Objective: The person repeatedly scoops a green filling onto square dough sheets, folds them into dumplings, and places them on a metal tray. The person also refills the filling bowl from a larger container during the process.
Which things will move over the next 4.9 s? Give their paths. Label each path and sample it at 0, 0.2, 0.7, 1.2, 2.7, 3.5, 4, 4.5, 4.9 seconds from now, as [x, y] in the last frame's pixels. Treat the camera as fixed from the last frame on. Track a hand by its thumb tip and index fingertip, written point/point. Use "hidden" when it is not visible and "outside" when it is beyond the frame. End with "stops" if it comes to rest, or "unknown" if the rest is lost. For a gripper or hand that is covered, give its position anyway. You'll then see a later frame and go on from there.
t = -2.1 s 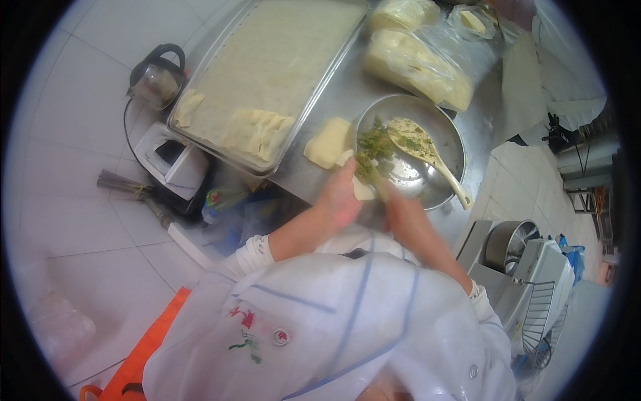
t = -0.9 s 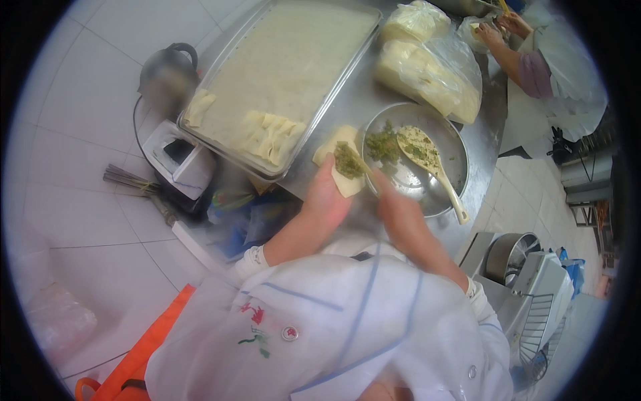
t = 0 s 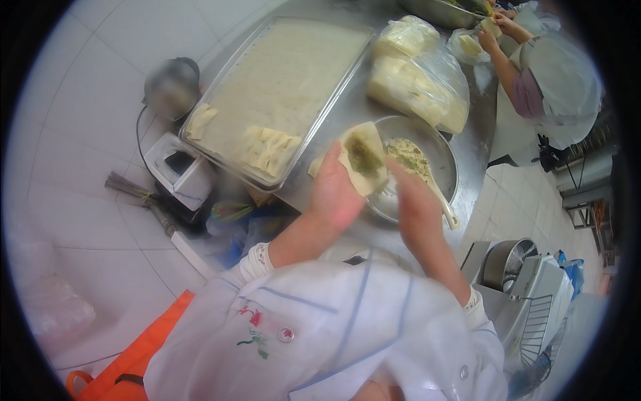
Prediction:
flat wooden spatula: [379, 162] [403, 149] [365, 176] [418, 160] [396, 160] [449, 154] [421, 174] [381, 192] [392, 142]
square dough sheet: [363, 158] [356, 159] [351, 167] [379, 166] [378, 190] [205, 123] stops
square dough sheet: hidden hidden hidden hidden hidden hidden [341, 163] [330, 157] [364, 170]
left hand: [336, 141]/[362, 129] [329, 139]/[360, 130] [334, 144]/[359, 141] [381, 194]/[389, 153] [372, 202]/[377, 180] [213, 127]/[206, 122] [342, 165]/[339, 158] [313, 149]/[320, 148] [325, 146]/[361, 145]
right hand: [403, 194]/[392, 164] [412, 188]/[410, 168] [368, 193]/[370, 181] [411, 187]/[410, 183] [398, 186]/[392, 186] [444, 183]/[437, 178] [422, 199]/[415, 192] [397, 214]/[393, 208] [387, 168]/[387, 163]

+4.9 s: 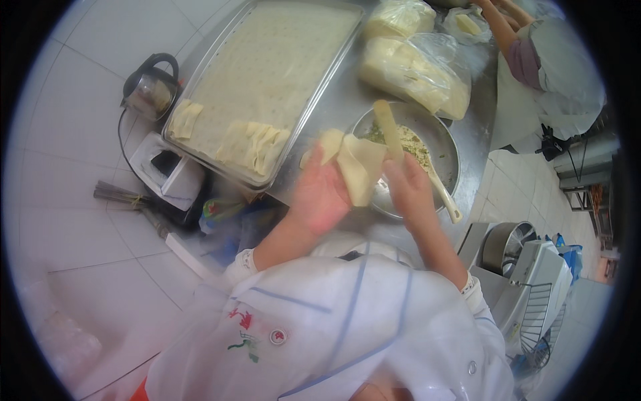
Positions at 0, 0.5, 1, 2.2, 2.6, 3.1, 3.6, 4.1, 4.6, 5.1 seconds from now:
flat wooden spatula: [390, 133] [398, 124] [394, 149] [373, 163] [358, 178] [368, 165] [368, 175] [350, 159] [374, 160] [351, 169]
square dough sheet: [360, 166] [362, 179] [324, 178] [346, 169] [344, 170] [344, 168] [344, 168] [334, 153] [346, 154] [348, 157]
left hand: [316, 143]/[356, 138] [350, 168]/[367, 163] [319, 170]/[325, 162] [341, 147]/[358, 143] [332, 149]/[349, 144] [332, 146]/[350, 139] [333, 149]/[350, 141] [315, 144]/[334, 131] [323, 144]/[346, 132] [319, 145]/[344, 128]
right hand: [385, 164]/[385, 156] [387, 159]/[385, 158] [402, 168]/[400, 149] [383, 192]/[383, 170] [380, 212]/[373, 179] [379, 190]/[377, 168] [376, 205]/[377, 178] [376, 203]/[364, 166] [389, 199]/[380, 166] [393, 210]/[371, 175]

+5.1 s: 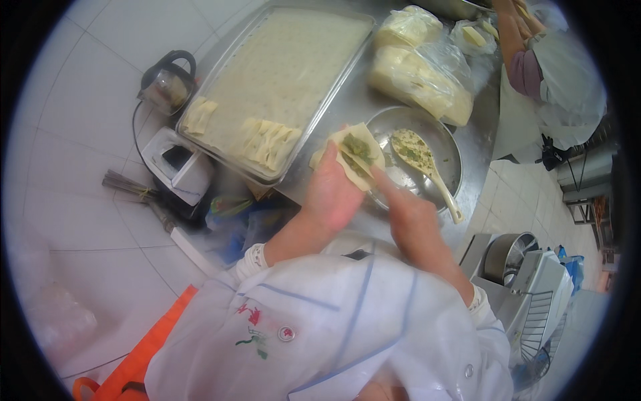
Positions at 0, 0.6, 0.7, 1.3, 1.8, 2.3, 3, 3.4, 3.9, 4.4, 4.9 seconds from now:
flat wooden spatula: [359, 165] [408, 136] [400, 131] [405, 150] [413, 169] [420, 140] [405, 140] [425, 140] [441, 147] [423, 152] [399, 140]
square dough sheet: [357, 154] [369, 157] [364, 157] [381, 162] [382, 164] [389, 169] [369, 177] [230, 109] [210, 114] stops
left hand: [330, 141]/[354, 127] [339, 136]/[367, 128] [339, 138]/[366, 131] [384, 187]/[388, 151] [392, 172]/[396, 161] [370, 155]/[390, 150] [364, 182]/[380, 167] [245, 113]/[240, 113] [213, 123]/[206, 113] [348, 168]/[347, 159] [311, 142]/[324, 133]
right hand: [397, 207]/[378, 171] [400, 166]/[403, 155] [389, 166]/[390, 161] [409, 181]/[409, 173] [404, 179]/[404, 171] [416, 169]/[410, 171] [402, 173]/[401, 176] [432, 166]/[419, 169] [445, 174]/[433, 177] [430, 178]/[416, 177] [401, 167]/[393, 169]

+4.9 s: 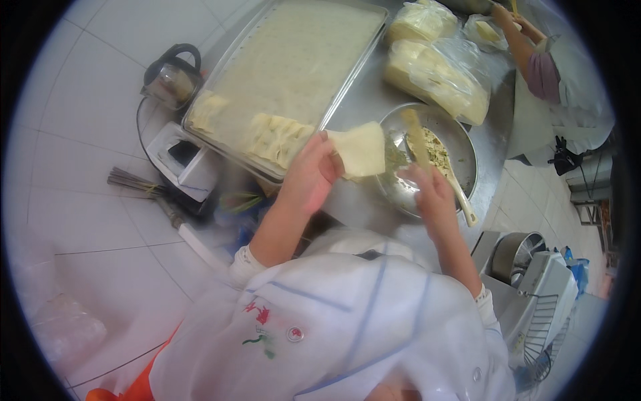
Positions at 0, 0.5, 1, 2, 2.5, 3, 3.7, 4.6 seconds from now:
flat wooden spatula: [417, 140] [399, 147] [403, 178] [408, 169] [397, 182] [390, 168] [359, 167] [423, 167]
square dough sheet: [358, 150] [366, 175] [346, 184] [367, 158] [376, 163] [388, 157] [371, 152] [400, 168]
left hand: [326, 141]/[338, 132] [363, 187]/[357, 162] [337, 174]/[346, 164] [343, 142]/[369, 132] [353, 148]/[375, 137] [362, 141]/[385, 132] [350, 137]/[378, 134] [407, 188]/[406, 161]
right hand: [418, 169]/[409, 169] [414, 174]/[410, 167] [424, 200]/[420, 185] [425, 207]/[421, 176] [416, 216]/[412, 189] [409, 198]/[398, 192] [385, 186]/[387, 170] [418, 187]/[421, 170]

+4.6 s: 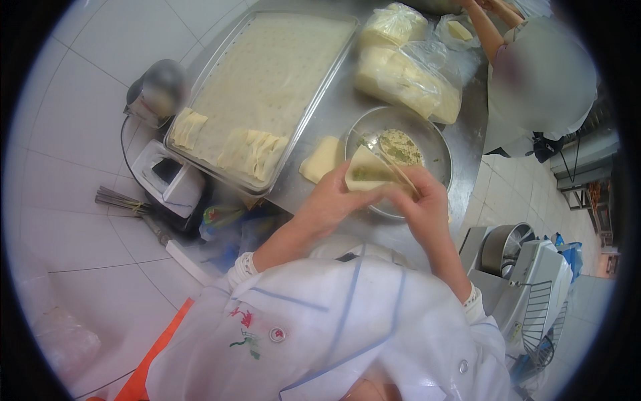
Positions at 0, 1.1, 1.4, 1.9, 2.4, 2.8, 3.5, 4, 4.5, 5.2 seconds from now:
flat wooden spatula: [393, 168] [404, 142] [418, 138] [403, 170] [411, 142] [450, 151] [421, 166] [379, 190] [386, 174] [362, 192]
square dough sheet: [370, 171] [373, 177] [376, 179] [375, 180] [314, 162] [204, 130] stops
square dough sheet: [322, 159] [322, 159] [322, 159] [322, 159] [322, 159] [322, 159] [322, 159] [319, 164] [313, 176] [340, 180]
left hand: [378, 190]/[376, 164] [349, 158]/[372, 155] [353, 163]/[366, 143] [376, 190]/[378, 161] [323, 157]/[325, 140] [212, 134]/[202, 128] [336, 169]/[333, 162] [293, 160]/[312, 146] [296, 165]/[314, 153] [328, 164]/[344, 158]
right hand: [389, 189]/[391, 171] [405, 174]/[399, 172] [409, 174]/[403, 172] [394, 181]/[395, 169] [415, 169]/[417, 144] [446, 178]/[443, 164] [423, 193]/[416, 192] [392, 212]/[397, 216] [402, 186]/[401, 184] [389, 219]/[387, 212]

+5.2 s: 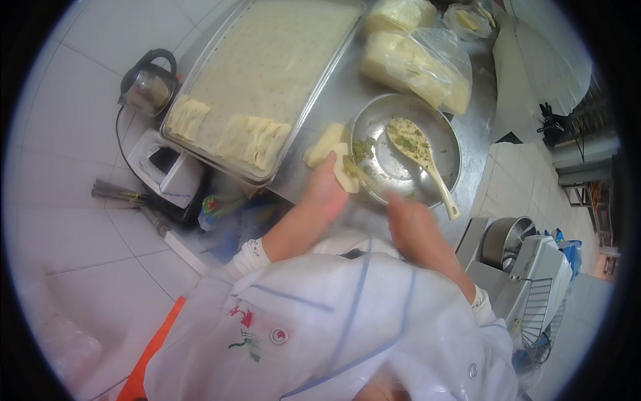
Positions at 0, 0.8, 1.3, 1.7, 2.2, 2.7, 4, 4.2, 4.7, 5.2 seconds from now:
flat wooden spatula: [369, 182] [375, 173] [377, 164] [378, 166] [373, 179] [387, 163] [383, 164] [404, 161] [398, 135] [381, 140]
square dough sheet: [345, 168] [345, 167] [345, 166] [344, 163] [341, 166] [338, 169] [366, 147] [375, 157] [360, 143] [360, 139]
left hand: [333, 152]/[349, 146] [331, 150]/[348, 142] [330, 150]/[348, 141] [330, 148]/[347, 140] [325, 152]/[342, 144] [321, 155]/[338, 146] [337, 127]/[367, 118] [343, 135]/[375, 128] [332, 127]/[362, 116] [330, 123]/[357, 109]
right hand: [396, 211]/[395, 203] [401, 204]/[398, 194] [396, 193]/[397, 188] [398, 192]/[397, 185] [390, 202]/[387, 195] [401, 185]/[400, 180] [424, 190]/[414, 171] [426, 175]/[415, 170] [431, 170]/[421, 156] [409, 188]/[397, 156]

